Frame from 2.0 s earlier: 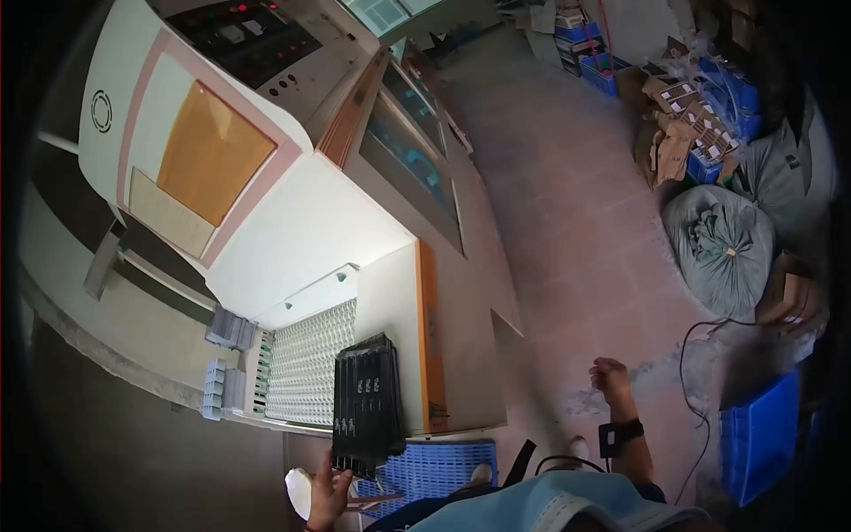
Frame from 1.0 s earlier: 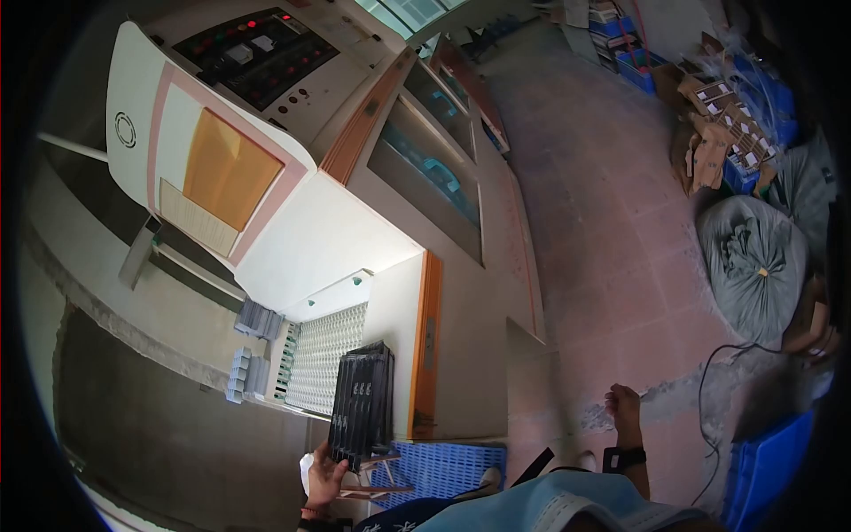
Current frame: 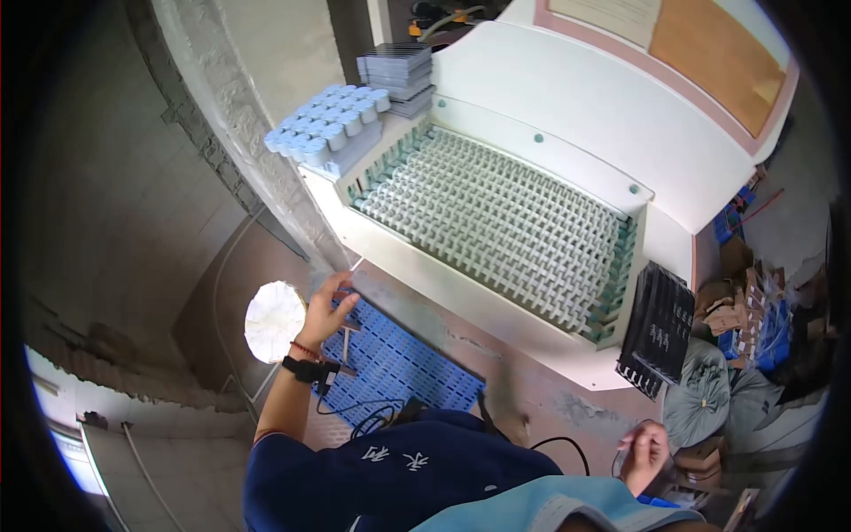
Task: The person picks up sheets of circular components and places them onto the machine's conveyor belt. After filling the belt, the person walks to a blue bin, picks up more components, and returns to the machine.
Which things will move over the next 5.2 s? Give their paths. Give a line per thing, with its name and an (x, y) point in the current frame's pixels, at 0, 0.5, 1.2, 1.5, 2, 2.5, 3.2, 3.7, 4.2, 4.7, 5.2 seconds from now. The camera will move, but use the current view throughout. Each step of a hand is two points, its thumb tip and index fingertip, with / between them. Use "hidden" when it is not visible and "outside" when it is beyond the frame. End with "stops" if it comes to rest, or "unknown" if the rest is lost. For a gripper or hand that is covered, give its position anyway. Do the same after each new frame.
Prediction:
light blue sheet of discs: (328, 117) (328, 117) (333, 124) (349, 133) (405, 212) (400, 216) (395, 205) (420, 157) stops
light blue sheet of discs: hidden hidden (346, 130) (366, 141) (423, 224) (419, 231) (486, 259) (474, 212) stops
light blue sheet of discs: hidden hidden hidden hidden hidden hidden hidden (323, 121) (324, 119) (514, 215) (560, 264)
left hand: (353, 295)/(348, 274) (263, 146)/(256, 145) (267, 151)/(262, 138) (257, 177)/(257, 160) (330, 228)/(347, 241) (354, 239)/(360, 244) (352, 225)/(358, 231) (255, 152)/(253, 146) (267, 141)/(266, 132) stops
right hand: (644, 437)/(641, 429) (409, 234)/(410, 234) (327, 133)/(343, 147) (361, 143)/(363, 154) (419, 257)/(417, 262) (427, 267)/(427, 276) (496, 300)/(491, 304) (436, 216)/(437, 228) (328, 141)/(337, 156) (549, 277)/(543, 276) (553, 304)/(578, 302)

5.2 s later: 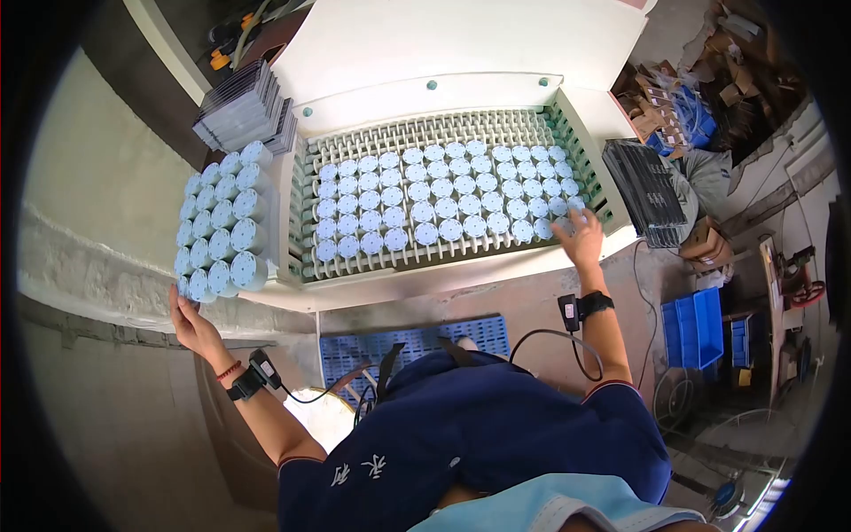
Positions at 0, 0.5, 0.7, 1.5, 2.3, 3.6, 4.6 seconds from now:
light blue sheet of discs: (539, 190) (532, 172) (531, 167) (507, 141) stops
light blue sheet of discs: (222, 219) (222, 219) (222, 219) (235, 220) (374, 286) (355, 251) (335, 208)
light blue sheet of discs: hidden hidden hidden (226, 232) (376, 288) (462, 235) (401, 181)
left hand: (180, 300)/(174, 287) (180, 299)/(175, 287) (180, 299)/(172, 289) (201, 327)/(178, 316) (336, 338)/(354, 336) (322, 303)/(330, 300) (179, 304)/(171, 295)
right hand: (556, 227)/(572, 210) (532, 205)/(547, 181) (520, 203)/(534, 179) (272, 226)/(282, 233) (437, 313)/(436, 321) (517, 263)/(513, 270) (244, 266)/(264, 264)

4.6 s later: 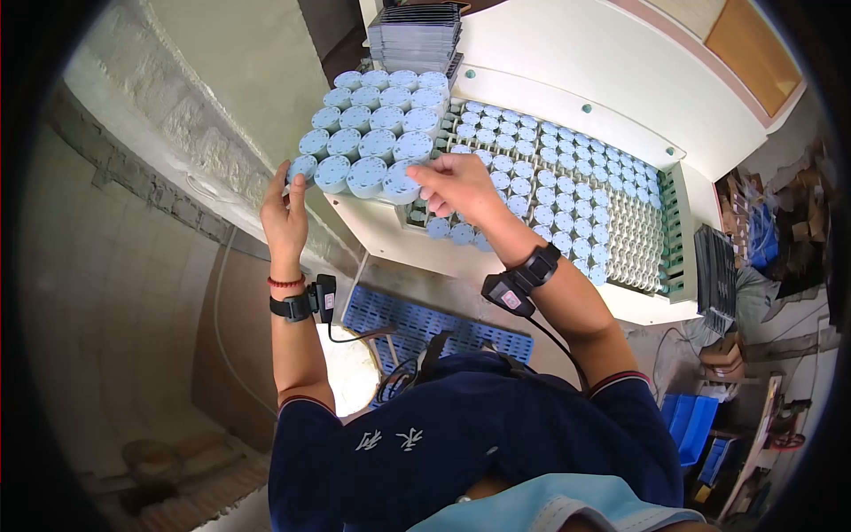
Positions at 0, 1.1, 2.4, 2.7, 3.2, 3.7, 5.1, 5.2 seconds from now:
light blue sheet of discs: (372, 130) (638, 242) (639, 178) stops
light blue sheet of discs: hidden (373, 127) (392, 128) (418, 137) (514, 249) (478, 251) (502, 165) (502, 165)
light blue sheet of discs: hidden hidden (383, 140) (403, 147) (522, 251) (505, 254) (603, 213) (603, 213)
left hand: (300, 175)/(286, 164) (301, 178)/(290, 164) (331, 198)/(309, 175) (336, 226)/(310, 197) (433, 283)/(456, 288) (427, 283)/(437, 284) (376, 241)/(378, 241) (333, 234)/(334, 231)
right hand: (409, 172)/(421, 182) (653, 284)/(664, 279) (444, 155)/(447, 168) (500, 171)/(495, 182) (556, 305)/(550, 312) (520, 299)/(515, 305) (618, 302)/(608, 310) (615, 296)/(605, 307)

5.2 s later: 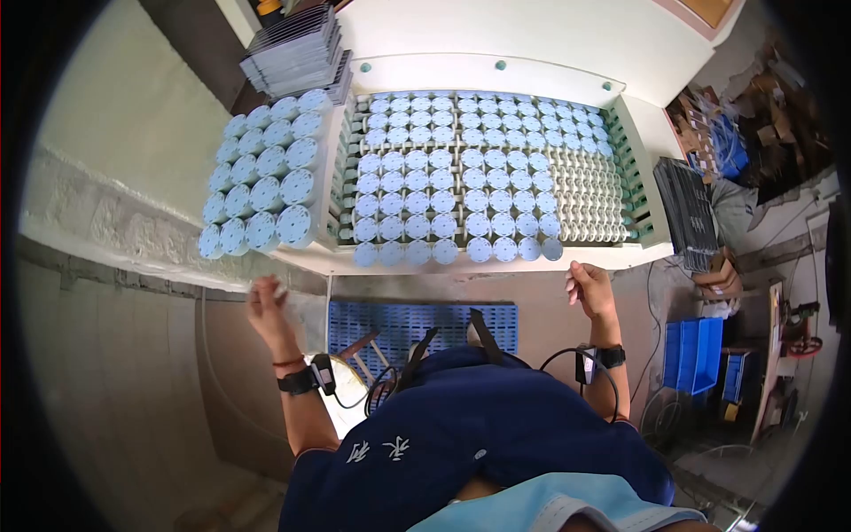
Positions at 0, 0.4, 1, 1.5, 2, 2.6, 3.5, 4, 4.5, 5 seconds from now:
light blue sheet of discs: (263, 174) (263, 174) (400, 160) (586, 192) (587, 171) (566, 153) stops
light blue sheet of discs: hidden hidden hidden (266, 173) (266, 173) (266, 173) (277, 172) (271, 174) (285, 168) (422, 180)
light blue sheet of discs: hidden hidden hidden hidden hidden hidden (274, 178) (268, 180) (283, 174) (418, 185)
light blue sheet of discs: hidden hidden hidden hidden hidden hidden (236, 212) (222, 217) (247, 202) (409, 194)
left hand: (263, 282)/(266, 277) (204, 248)/(197, 238) (216, 254)/(204, 240) (226, 254)/(200, 244) (224, 281)/(200, 271) (204, 256)/(190, 248) (211, 260)/(194, 252) (218, 259)/(201, 253) (216, 267)/(198, 258) (337, 303)/(356, 291)
right hand: (573, 263)/(566, 276) (320, 226)/(339, 228) (499, 180)/(487, 184) (627, 227)/(629, 227) (585, 214)/(602, 193) (456, 224)/(456, 204) (317, 201)/(331, 211) (306, 208)/(327, 219) (333, 185)/(338, 188) (519, 238)/(510, 239)

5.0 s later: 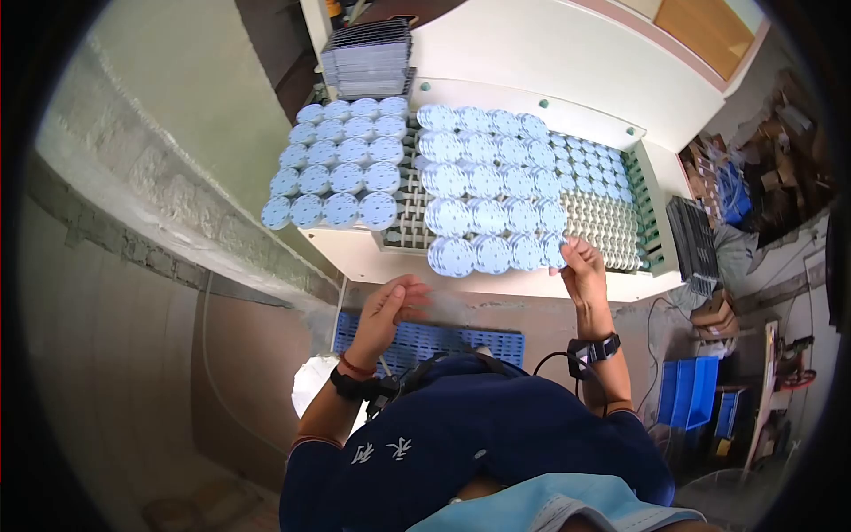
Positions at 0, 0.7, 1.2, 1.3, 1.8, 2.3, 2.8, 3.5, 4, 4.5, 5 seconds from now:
light blue sheet of discs: (488, 189) (481, 242) (450, 228) (449, 225) (456, 210) (451, 204) (451, 195) (455, 181) (466, 153) stops
light blue sheet of discs: (492, 190) (491, 240) (548, 234) (548, 232) (547, 216) (547, 216) (547, 203) (545, 189) (545, 168) stops
light blue sheet of discs: (496, 192) (502, 236) (553, 233) (553, 230) (611, 237) (626, 215) (615, 193) stops
light blue sheet of discs: hidden hidden hidden hidden hidden hidden hidden hidden hidden (334, 162) (333, 180)
left hand: (400, 288)/(418, 281) (432, 280)/(442, 279) (406, 264)/(415, 263) (407, 260)/(414, 260) (447, 261)/(437, 243) (461, 251)/(451, 224) (462, 237)/(451, 210) (469, 226)/(456, 197) (271, 240)/(257, 233) (281, 200)/(283, 197) (300, 223)/(274, 220)
right hand: (567, 245)/(559, 247) (540, 278)/(534, 284) (590, 277)/(583, 279) (590, 273)/(583, 276) (645, 275)/(640, 279) (599, 267)/(615, 243) (562, 256)/(573, 227) (555, 232)/(567, 212) (454, 236)/(450, 213) (383, 200)/(393, 183) (406, 188)/(420, 189)

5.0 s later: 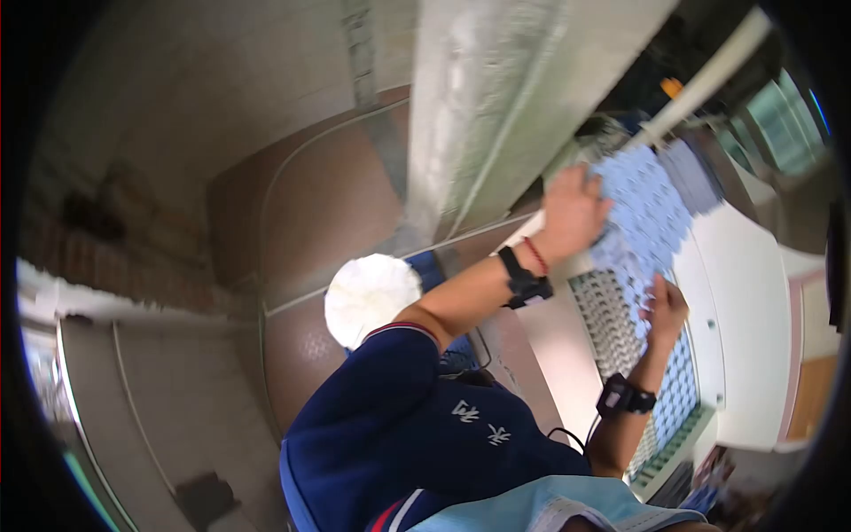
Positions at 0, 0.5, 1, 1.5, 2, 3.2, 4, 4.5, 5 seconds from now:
light blue sheet of discs: (641, 213) (644, 218) (677, 362) (631, 365) (630, 346) (670, 341) (740, 368) stops
light blue sheet of discs: (644, 215) (651, 223) (678, 365) (622, 365) (619, 406) (652, 385) (666, 376) stops
light blue sheet of discs: hidden hidden hidden (640, 201) (640, 201) (640, 201) (640, 203) (662, 282) (656, 430)
left hand: (606, 206)/(596, 179) (616, 234)/(607, 201) (634, 361)/(638, 343) (576, 360)/(578, 365) (566, 324)/(567, 328) (607, 348)/(624, 330) (623, 198)/(607, 171) (628, 289)/(637, 266) (599, 334)/(609, 323)
right hand: (658, 276)/(653, 283) (685, 301)/(680, 298) (654, 433)/(647, 434) (597, 419)/(591, 417) (604, 459)/(601, 454) (621, 409)/(639, 405) (660, 272)/(653, 285) (686, 360)/(680, 354) (644, 473)/(641, 471)

